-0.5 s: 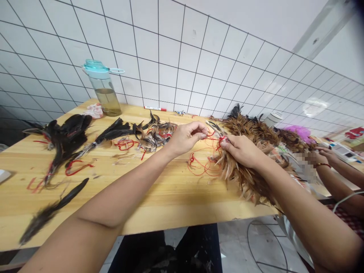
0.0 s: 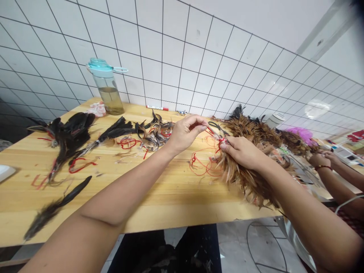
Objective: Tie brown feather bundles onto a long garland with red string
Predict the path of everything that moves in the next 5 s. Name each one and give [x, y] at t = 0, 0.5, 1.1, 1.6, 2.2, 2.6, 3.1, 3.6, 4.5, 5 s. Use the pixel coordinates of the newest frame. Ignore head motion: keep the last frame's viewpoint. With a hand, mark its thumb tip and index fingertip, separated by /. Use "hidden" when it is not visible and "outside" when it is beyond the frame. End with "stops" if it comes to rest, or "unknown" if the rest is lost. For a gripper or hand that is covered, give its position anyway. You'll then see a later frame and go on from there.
brown feather garland: [251, 174] [253, 177] [252, 178] [254, 182] [255, 186] [253, 189] [253, 191] [251, 192] stops
red binding string: [213, 133] [212, 136] [212, 141] [219, 140] [219, 136] [216, 136] [213, 133] [210, 130] stops
left hand: [207, 127]/[207, 127] [210, 127]/[202, 127] [207, 126]/[202, 128] [206, 130]/[203, 125] [214, 133]/[213, 130] [211, 130]/[208, 127] [206, 127]/[206, 126] [204, 123]/[203, 123] stops
right hand: [220, 145]/[224, 151] [221, 148]/[227, 155] [220, 152]/[226, 158] [224, 146]/[226, 154] [222, 144]/[226, 153] [218, 144]/[222, 153] [216, 145]/[220, 154] [214, 148]/[220, 157] stops

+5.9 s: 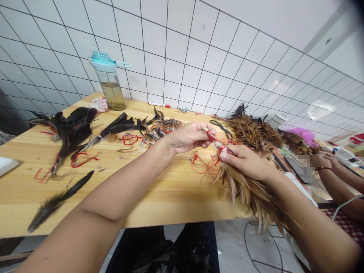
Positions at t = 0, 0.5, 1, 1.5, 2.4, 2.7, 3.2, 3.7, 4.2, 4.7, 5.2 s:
brown feather garland: [250, 190] [249, 187] [253, 185] [247, 183] [247, 184] [247, 185] [248, 186] [246, 184] [250, 181] [248, 180] [246, 181]
red binding string: [214, 140] [216, 139] [223, 136] [220, 137] [222, 136] [215, 127] [210, 134] [223, 138] [226, 131] [216, 127] [214, 126]
left hand: [218, 134]/[212, 136] [224, 137]/[216, 140] [221, 129]/[212, 128] [215, 132]/[213, 134] [216, 141]/[216, 140] [204, 121]/[202, 120] [197, 126]/[196, 127] [219, 140]/[218, 142] [219, 128]/[221, 126] [210, 123]/[207, 118] [209, 116]/[207, 118]
right hand: [217, 155]/[230, 161] [216, 153]/[226, 161] [220, 145]/[226, 154] [217, 142]/[224, 150] [220, 141]/[225, 150] [221, 144]/[226, 153] [219, 148]/[224, 156] [222, 143]/[228, 149] [227, 139]/[235, 145] [222, 139]/[229, 144] [218, 142]/[226, 149]

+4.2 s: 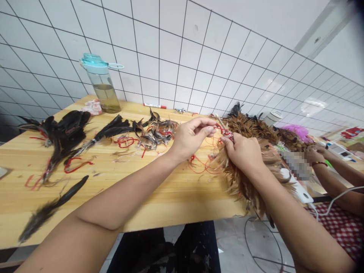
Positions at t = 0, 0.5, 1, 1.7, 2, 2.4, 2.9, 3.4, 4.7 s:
brown feather garland: [247, 178] [244, 178] [243, 179] [242, 180] [242, 180] [241, 181] stops
red binding string: [221, 130] [211, 127] [209, 126] [209, 131] [209, 129] [211, 130] [209, 136] [218, 133] [217, 131]
left hand: [214, 128]/[216, 125] [205, 123]/[202, 117] [204, 116]/[202, 117] [210, 125]/[203, 127] [207, 127]/[203, 122] [211, 128]/[208, 123] [213, 131]/[207, 128] [210, 127]/[210, 129] [214, 134]/[209, 132]
right hand: [223, 138]/[231, 143] [218, 138]/[225, 143] [214, 142]/[222, 148] [213, 144]/[223, 152] [214, 144]/[223, 152] [213, 144]/[221, 153] [210, 150]/[220, 159] [214, 145]/[226, 154] [213, 140]/[219, 150]

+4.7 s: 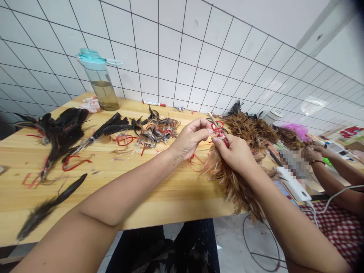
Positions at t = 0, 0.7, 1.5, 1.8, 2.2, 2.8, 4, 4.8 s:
red binding string: [217, 129] [220, 135] stops
left hand: [214, 132]/[209, 130] [217, 145]/[213, 145] [211, 140]/[207, 138] [211, 133]/[209, 127] [219, 130]/[217, 126] [218, 133]/[213, 131] [214, 135]/[214, 137] [211, 131]/[214, 133]
right hand: [213, 138]/[219, 148] [215, 139]/[221, 150] [212, 142]/[220, 152] [213, 141]/[222, 150] [213, 141]/[221, 151] [214, 141]/[224, 151] [214, 141]/[226, 151] [213, 145]/[227, 155]

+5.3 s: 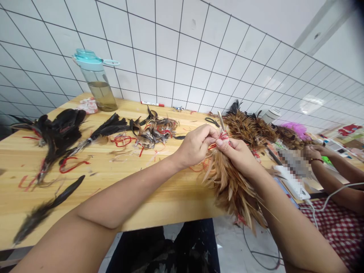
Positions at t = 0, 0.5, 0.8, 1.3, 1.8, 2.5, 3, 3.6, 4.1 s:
brown feather garland: [234, 187] [233, 188] [232, 196] [229, 203] [224, 213] [279, 199] [266, 122] [243, 106] [242, 119]
red binding string: [220, 140] [220, 138] [218, 151] [214, 149] [216, 165] [219, 165] [208, 131] [241, 147] [254, 138]
left hand: [213, 138]/[215, 142] [213, 138]/[216, 138] [214, 144]/[216, 150] [210, 134]/[211, 137] [216, 139]/[213, 142] [222, 154]/[223, 154] [202, 134]/[201, 137] [242, 152]/[238, 152] [254, 143]/[256, 144]
right hand: [215, 142]/[223, 152] [218, 141]/[226, 154] [210, 155]/[222, 163] [209, 160]/[219, 168] [209, 169]/[222, 179] [217, 166]/[226, 170] [267, 146]/[276, 143] [266, 182]/[271, 182] [251, 179]/[249, 180]

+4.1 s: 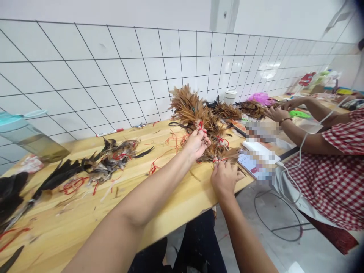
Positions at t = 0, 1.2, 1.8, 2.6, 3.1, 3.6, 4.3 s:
brown feather garland: [191, 112] [203, 124] stops
loose red string loop: [155, 168] [155, 168] [155, 168] [155, 168] [149, 168] [142, 165] [135, 168]
left hand: [204, 131]/[205, 131] [217, 142]/[219, 141] [194, 133]/[197, 131] [114, 163]/[121, 160] [147, 168]/[150, 167] [144, 162]/[145, 164] [138, 162]/[139, 166]
right hand: [217, 165]/[218, 167] [213, 167]/[215, 169] [214, 164]/[217, 168] [156, 152]/[162, 154] [163, 151]/[168, 160] [151, 159]/[153, 157] [147, 162]/[149, 164]

